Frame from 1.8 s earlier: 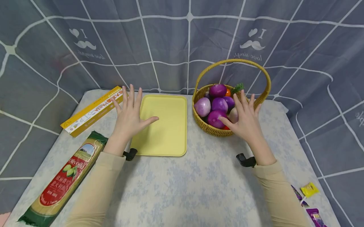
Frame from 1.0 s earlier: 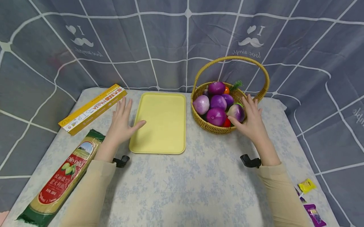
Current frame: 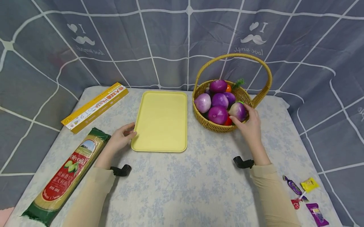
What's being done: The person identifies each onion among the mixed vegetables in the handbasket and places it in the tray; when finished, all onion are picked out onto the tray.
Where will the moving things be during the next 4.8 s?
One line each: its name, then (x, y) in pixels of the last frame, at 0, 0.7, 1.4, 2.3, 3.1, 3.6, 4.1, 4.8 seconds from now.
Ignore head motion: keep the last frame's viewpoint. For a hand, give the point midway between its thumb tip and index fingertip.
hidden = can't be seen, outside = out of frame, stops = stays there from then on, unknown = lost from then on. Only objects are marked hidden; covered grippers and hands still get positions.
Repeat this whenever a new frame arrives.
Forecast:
purple and white onion: (238, 112) (239, 110) (197, 105) (158, 109) (152, 106) stops
right hand: (236, 110) (238, 108) (195, 104) (154, 107) (151, 104) (154, 106) (168, 111) (218, 110)

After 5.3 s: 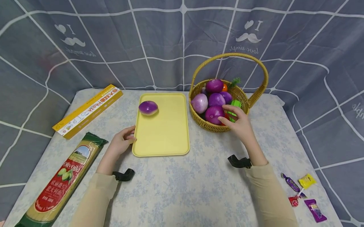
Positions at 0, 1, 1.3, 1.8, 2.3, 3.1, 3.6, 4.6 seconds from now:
round magenta onion: (214, 115) (214, 115) (216, 114) (194, 113) (162, 123) (153, 124) (152, 120) (153, 120)
right hand: (219, 112) (213, 113) (214, 111) (193, 111) (161, 120) (151, 121) (152, 117) (168, 110)

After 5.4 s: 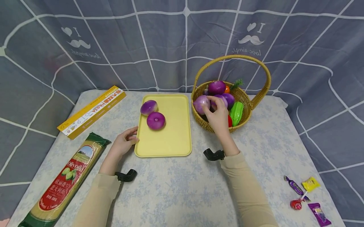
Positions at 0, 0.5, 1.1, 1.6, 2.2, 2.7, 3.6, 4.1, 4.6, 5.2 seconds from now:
large pale lilac onion: (201, 105) (202, 104) (201, 104) (199, 103) (175, 123) (163, 136) (155, 137) stops
right hand: (202, 101) (200, 102) (200, 102) (199, 101) (175, 122) (163, 134) (160, 135) (167, 131) (191, 119) (224, 102)

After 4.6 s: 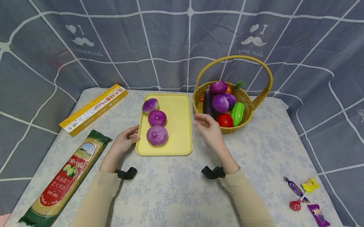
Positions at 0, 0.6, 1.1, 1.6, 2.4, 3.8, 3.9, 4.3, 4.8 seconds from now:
round violet onion: (220, 103) (220, 103) (220, 103) (220, 103) (220, 101) (171, 104) (172, 104) (174, 106) (175, 106)
right hand: (193, 118) (226, 102) (225, 101) (222, 102) (222, 100) (172, 103) (173, 103) (176, 105) (177, 106)

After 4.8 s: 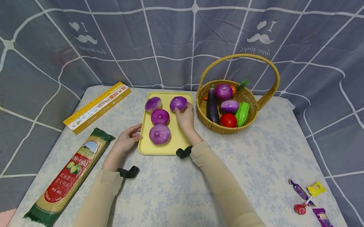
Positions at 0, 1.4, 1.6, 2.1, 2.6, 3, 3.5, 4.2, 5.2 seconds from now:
flat light purple onion: (229, 107) (229, 107) (229, 107) (229, 107) (229, 107) (229, 107) (229, 106) (232, 101) (190, 114)
right hand: (180, 105) (197, 107) (215, 105) (236, 101) (231, 103) (228, 105) (228, 105) (231, 101) (192, 114)

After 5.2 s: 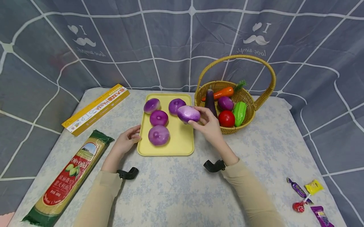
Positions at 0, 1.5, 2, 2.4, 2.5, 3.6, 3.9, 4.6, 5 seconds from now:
flat light purple onion: (188, 114) (177, 119) stops
right hand: (190, 115) (177, 119) (178, 119) (185, 117) (189, 116) (229, 101) (227, 97) (225, 96) (223, 100)

